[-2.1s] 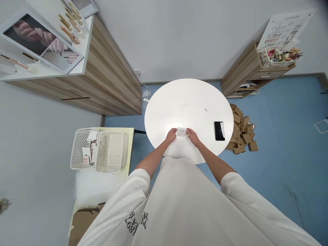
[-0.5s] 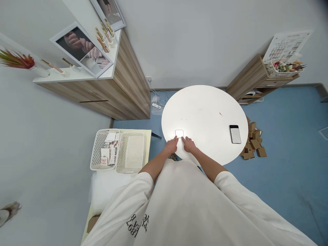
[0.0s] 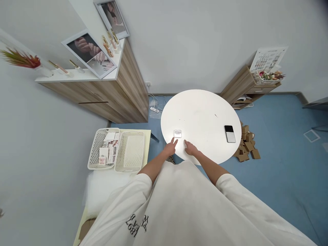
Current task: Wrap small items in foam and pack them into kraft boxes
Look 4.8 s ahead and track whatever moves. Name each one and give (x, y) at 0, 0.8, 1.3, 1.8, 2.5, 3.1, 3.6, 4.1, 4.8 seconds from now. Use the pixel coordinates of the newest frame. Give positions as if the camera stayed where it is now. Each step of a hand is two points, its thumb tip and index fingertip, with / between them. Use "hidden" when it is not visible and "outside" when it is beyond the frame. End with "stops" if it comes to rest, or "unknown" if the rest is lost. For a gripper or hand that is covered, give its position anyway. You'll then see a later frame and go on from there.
white foam sheet: (107, 188) (107, 188) (107, 188) (107, 188) (110, 189) (108, 193) (106, 199) (119, 181) (156, 137)
left hand: (174, 149)/(178, 140) (185, 176)/(184, 164) (158, 192)/(157, 180) (133, 203)/(133, 194) (130, 204)/(131, 194) (125, 207)/(127, 196) (129, 203)/(122, 193) (143, 184)/(136, 174) (174, 157)/(172, 146)
right hand: (186, 149)/(185, 140) (197, 169)/(194, 162) (172, 181)/(167, 174) (146, 195)/(143, 189) (141, 197)/(139, 192) (134, 195)/(133, 191) (126, 190)/(122, 186) (146, 167)/(141, 159) (186, 142)/(186, 133)

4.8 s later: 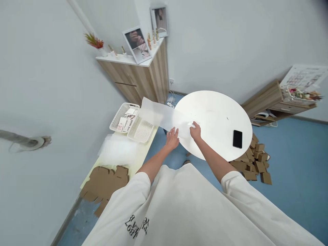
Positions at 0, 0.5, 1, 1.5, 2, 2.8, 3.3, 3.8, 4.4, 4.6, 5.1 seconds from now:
small clear plastic case: (186, 125) (186, 125) (186, 125) (186, 125) (186, 125) (186, 125) (187, 125) (198, 127) (206, 131) stops
white foam sheet: (167, 118) (197, 128) (202, 131) (203, 127) (204, 125) (204, 121) (205, 119) (205, 119) (207, 121) stops
left hand: (177, 138)/(178, 129) (195, 141)/(197, 134) (200, 143)/(200, 138) (196, 136)/(200, 132) (200, 120)/(205, 115) (193, 118)/(197, 111) (184, 127)/(188, 122) (196, 130)/(199, 123) (205, 133)/(208, 127) stops
right hand: (191, 128)/(194, 122) (214, 138)/(218, 134) (213, 142)/(214, 140) (207, 140)/(206, 137) (205, 142)/(205, 137) (204, 142)/(205, 137) (204, 142)/(205, 137) (211, 143)/(210, 139) stops

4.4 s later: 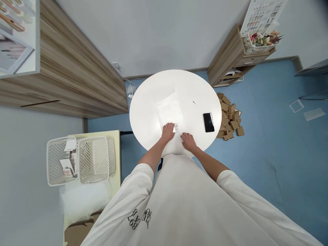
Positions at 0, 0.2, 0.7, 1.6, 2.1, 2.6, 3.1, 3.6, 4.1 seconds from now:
white foam sheet: (172, 118) (172, 118) (172, 118) (170, 115) (170, 115) (170, 120) (171, 123) (172, 121) (171, 125)
left hand: (174, 133)/(175, 125) (173, 133)/(175, 125) (173, 133)/(174, 125) (171, 136)/(176, 133) (171, 133)/(174, 128) (172, 140)/(174, 135) (171, 139)/(173, 136) (170, 136)/(173, 126) (171, 138)/(173, 129)
right hand: (184, 142)/(180, 137) (183, 142)/(180, 137) (184, 140)/(181, 139) (179, 125)/(179, 125) (181, 125)/(179, 123) (179, 139)/(175, 136) (177, 138)/(176, 136) (175, 128)/(175, 128) (176, 136)/(174, 129)

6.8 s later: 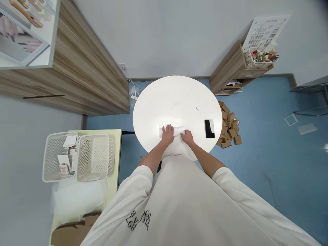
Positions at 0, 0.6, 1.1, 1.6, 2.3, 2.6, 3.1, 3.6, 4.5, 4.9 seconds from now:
white foam sheet: (174, 131) (171, 132) (170, 131) (169, 131) (167, 129) (168, 128) (171, 127) (171, 126) (171, 132) (170, 128)
left hand: (173, 136)/(174, 127) (171, 143)/(175, 135) (168, 141)/(172, 132) (163, 138)/(164, 132) (165, 136)/(161, 135) (169, 135)/(165, 132) (171, 135)/(172, 130) (170, 138)/(174, 130) (171, 141)/(172, 136) (167, 139)/(168, 130)
right hand: (182, 133)/(184, 131) (179, 132)/(183, 130) (176, 134)/(176, 130) (174, 134)/(173, 129) (173, 134)/(172, 129) (173, 134)/(173, 129) (176, 136)/(175, 129) (177, 139)/(173, 132) (174, 140)/(172, 137) (172, 127)/(171, 125)

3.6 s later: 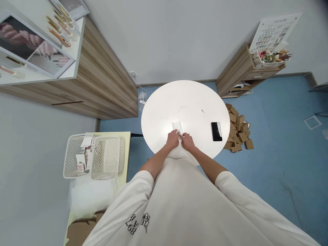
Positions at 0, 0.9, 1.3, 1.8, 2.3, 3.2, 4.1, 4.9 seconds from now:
white foam sheet: (177, 128) (177, 134) (176, 131) (177, 130) (161, 130) (155, 129) stops
left hand: (177, 140)/(180, 132) (177, 143)/(179, 138) (174, 141)/(174, 132) (172, 144)/(177, 134) (156, 142)/(159, 133) (153, 142)/(156, 135) (161, 191)/(160, 181) outside/(106, 245)
right hand: (184, 142)/(179, 135) (181, 142)/(179, 139) (178, 130)/(177, 128) (180, 135)/(179, 131) (165, 136)/(162, 130) (168, 142)/(166, 137) (171, 181)/(167, 175) (117, 236)/(113, 231)

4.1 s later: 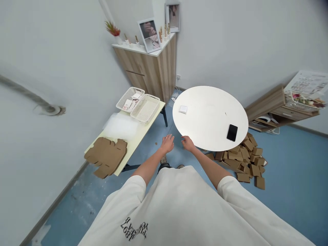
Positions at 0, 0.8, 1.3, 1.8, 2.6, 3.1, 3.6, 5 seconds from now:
flat kraft box blank: (107, 153) (107, 153) (108, 152) (105, 151) (100, 155) (100, 135) (157, 112) (203, 116)
left hand: (173, 143)/(175, 137) (119, 163)/(117, 159) (113, 168)/(113, 166) (104, 167)/(107, 164) (94, 174)/(98, 167) (94, 158)/(94, 148) (154, 132)/(156, 123) (193, 122)/(197, 122)
right hand: (183, 141)/(181, 137) (129, 155)/(127, 151) (121, 159)/(118, 156) (112, 159)/(107, 156) (108, 157)/(105, 156) (109, 141)/(103, 136) (168, 126)/(165, 117) (204, 126)/(204, 125)

